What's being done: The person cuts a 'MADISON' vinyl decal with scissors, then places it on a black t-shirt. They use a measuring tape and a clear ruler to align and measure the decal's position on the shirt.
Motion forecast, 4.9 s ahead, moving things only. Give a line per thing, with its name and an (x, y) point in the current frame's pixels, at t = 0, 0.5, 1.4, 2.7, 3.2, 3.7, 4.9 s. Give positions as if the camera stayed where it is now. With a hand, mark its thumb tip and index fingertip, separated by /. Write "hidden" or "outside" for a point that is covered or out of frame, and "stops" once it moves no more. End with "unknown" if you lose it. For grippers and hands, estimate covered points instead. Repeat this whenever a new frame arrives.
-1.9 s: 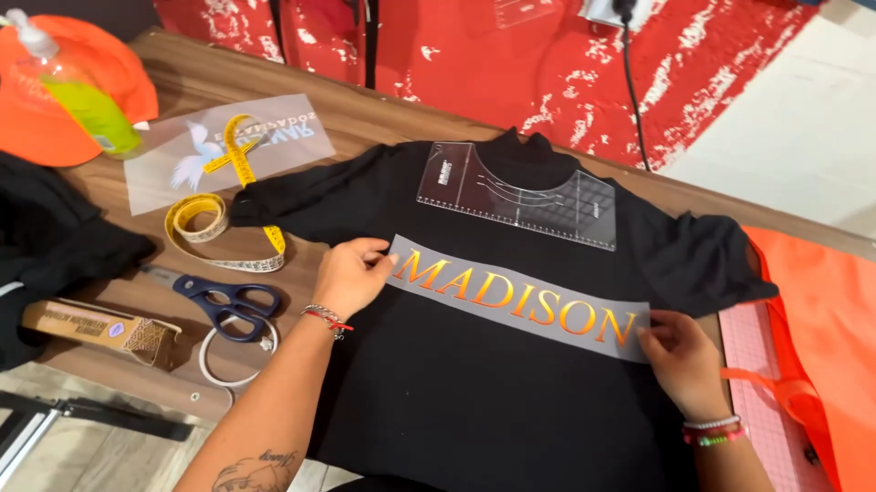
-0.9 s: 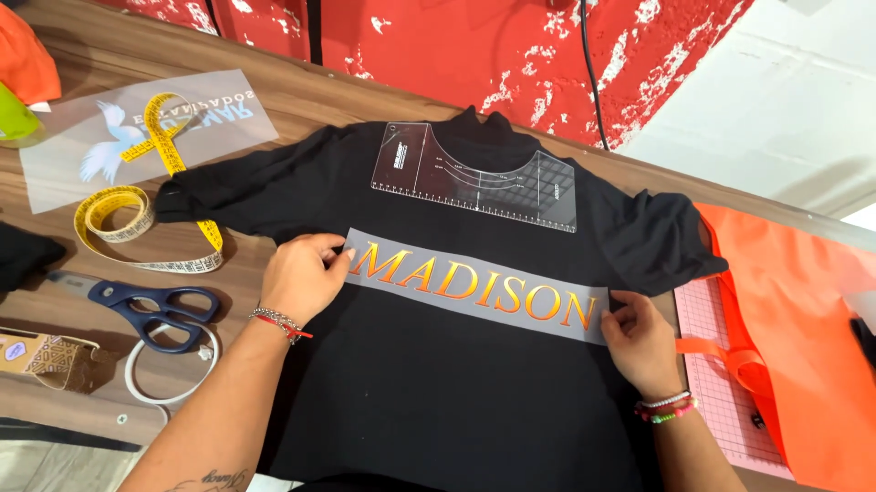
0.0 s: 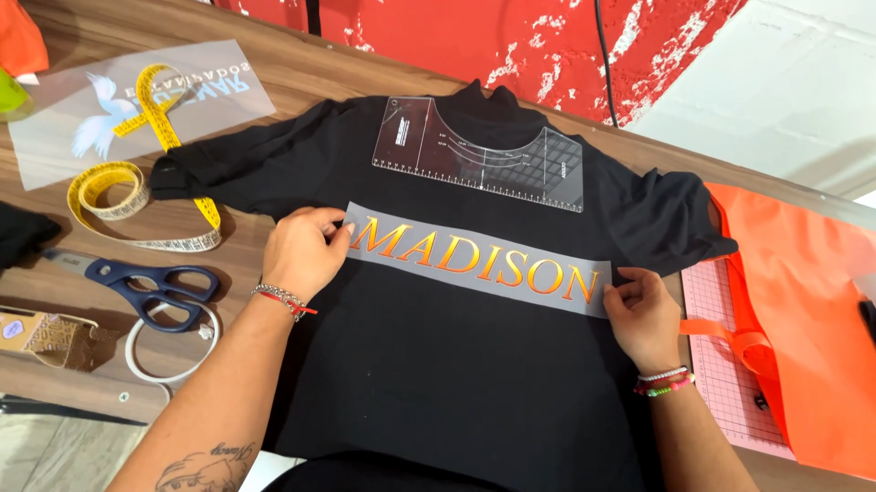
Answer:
left hand: (348, 230)/(344, 218) (349, 230)/(343, 220) (257, 189)/(253, 152) (275, 220)/(283, 192) (284, 227)/(283, 199) (373, 285)/(369, 241) (359, 263)/(352, 245)
right hand: (610, 292)/(622, 274) (592, 309)/(602, 289) (522, 363)/(536, 295) (595, 333)/(615, 297) (737, 346)/(740, 347) (624, 350)/(621, 311) unknown

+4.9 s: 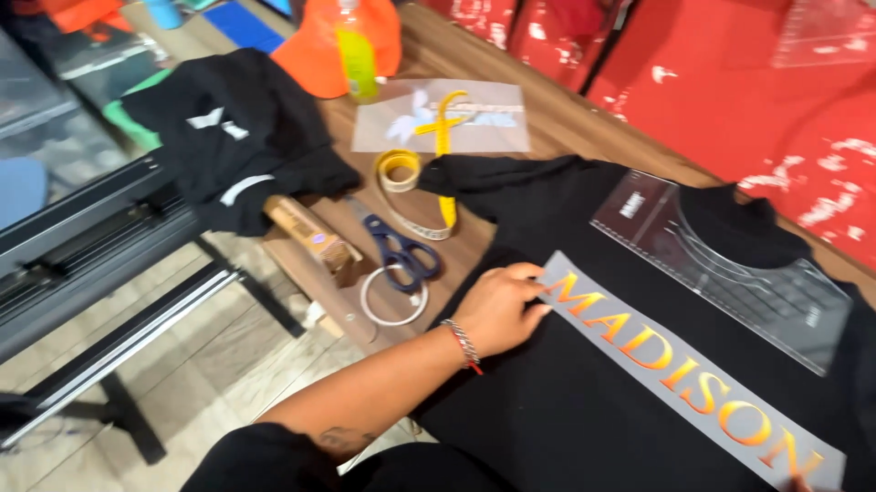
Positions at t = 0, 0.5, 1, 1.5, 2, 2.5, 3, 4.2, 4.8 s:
MADISON vinyl decal: (682, 372) (654, 359) (663, 368) stops
yellow measuring tape: (415, 178) (415, 178) (393, 172) (360, 196) (394, 144) (389, 178) (410, 194) (444, 229) (446, 231)
left hand: (548, 311)/(549, 292) (539, 311)/(534, 287) (432, 220)/(439, 229) (301, 222)/(315, 231) (312, 115)/(325, 104) (472, 340)/(479, 341) (521, 238)/(516, 234) (499, 236)/(503, 232) (500, 235)/(500, 231)

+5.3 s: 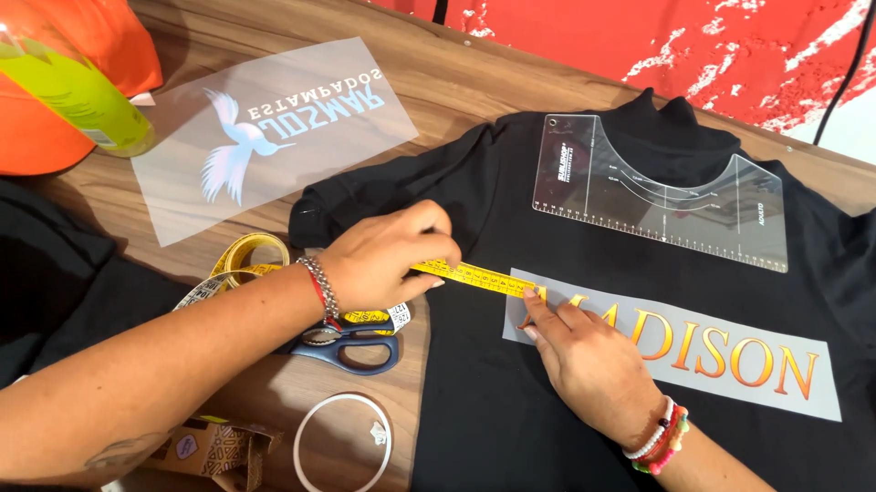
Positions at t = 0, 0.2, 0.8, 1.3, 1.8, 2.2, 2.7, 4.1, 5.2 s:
yellow measuring tape: (367, 312) (367, 313) (368, 310) (448, 263) (666, 354) (634, 395) (606, 339) stops
left hand: (434, 280)/(450, 265) (430, 272)/(428, 290) (437, 278)/(442, 279) (460, 275)/(473, 270) (735, 442)/(770, 440) outside (836, 387)/(844, 377) (791, 374)/(787, 378) (789, 379)/(782, 377)
right hand: (534, 336)/(530, 298) (536, 338)/(530, 297) (534, 336)/(530, 297) (541, 327)/(543, 291) (759, 386)/(743, 328) outside/(868, 368) outside outside (868, 367)/outside

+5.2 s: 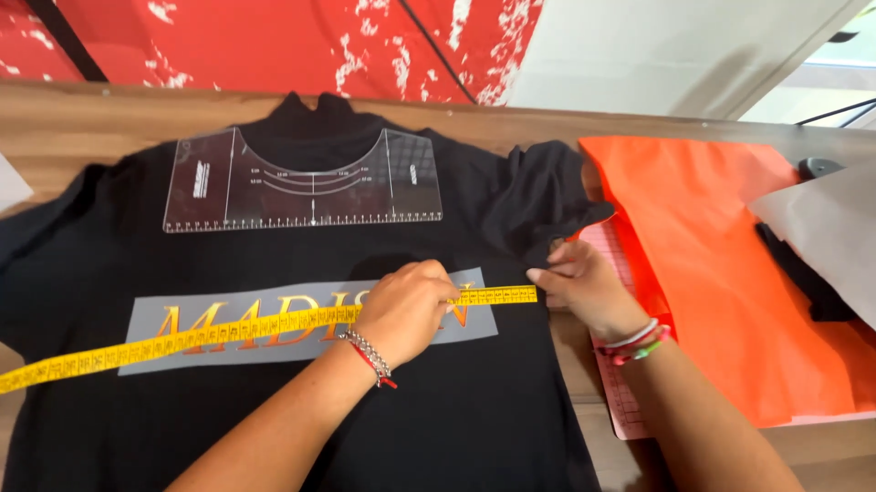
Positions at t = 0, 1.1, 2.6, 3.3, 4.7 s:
yellow measuring tape: (239, 331) (250, 328) (249, 330) (257, 327) outside
left hand: (449, 310)/(447, 310) (452, 297)/(461, 276) (464, 308)/(460, 313) (442, 314)/(461, 309) outside
right hand: (529, 275)/(549, 263) (548, 284)/(533, 271) (533, 287)/(542, 272) (541, 283)/(545, 269) (75, 264)/(68, 243)

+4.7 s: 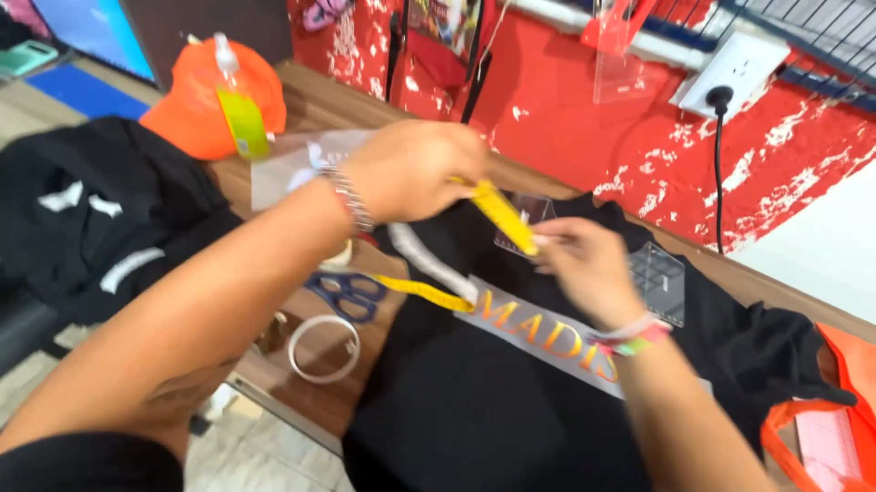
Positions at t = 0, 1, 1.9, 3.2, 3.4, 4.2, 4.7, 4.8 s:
yellow measuring tape: (431, 291) (412, 300) (411, 306) (543, 266) (434, 282) (513, 367) stops
left hand: (475, 197)/(478, 192) (418, 251)/(423, 253) (419, 263)/(420, 257) (533, 251)/(536, 246) (590, 306)/(595, 295) (728, 366)/(724, 345) (729, 376)/(720, 344) (727, 373)/(720, 342)
right hand: (538, 241)/(535, 228) (483, 311)/(483, 287) (481, 315)/(486, 289) (537, 316)/(504, 284) (689, 374)/(641, 333) (711, 491)/(754, 441) (756, 433)/(742, 398) (753, 444)/(743, 404)

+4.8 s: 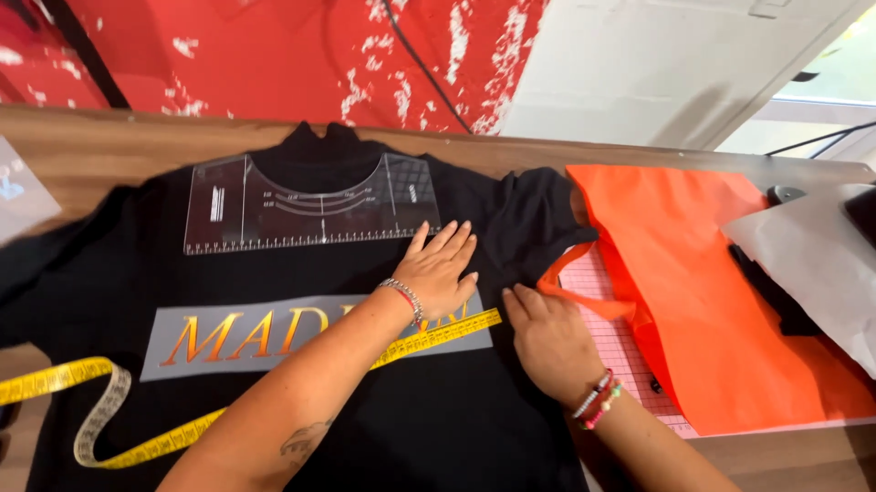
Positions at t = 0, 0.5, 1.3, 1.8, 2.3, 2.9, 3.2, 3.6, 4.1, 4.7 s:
yellow measuring tape: (185, 437) (169, 436) (178, 431) (161, 426) (202, 402) (217, 396) (219, 396) (222, 392) (225, 389) (220, 385)
left hand: (477, 276)/(471, 240) (453, 338)/(436, 320) (434, 334)/(435, 327) (427, 307)/(432, 308) (431, 315)/(437, 312) (443, 323)/(429, 328) (442, 318)/(431, 321) (442, 323)/(431, 324) (440, 319)/(432, 326) (474, 409)/(487, 407)
right hand: (522, 328)/(505, 293) (535, 294)/(587, 249) (494, 314)/(492, 304) (508, 298)/(510, 286) (512, 297)/(514, 287) (515, 296)/(519, 287) (519, 301)/(521, 292) (521, 299)/(522, 291) (523, 300)/(525, 291) (546, 273)/(537, 282)

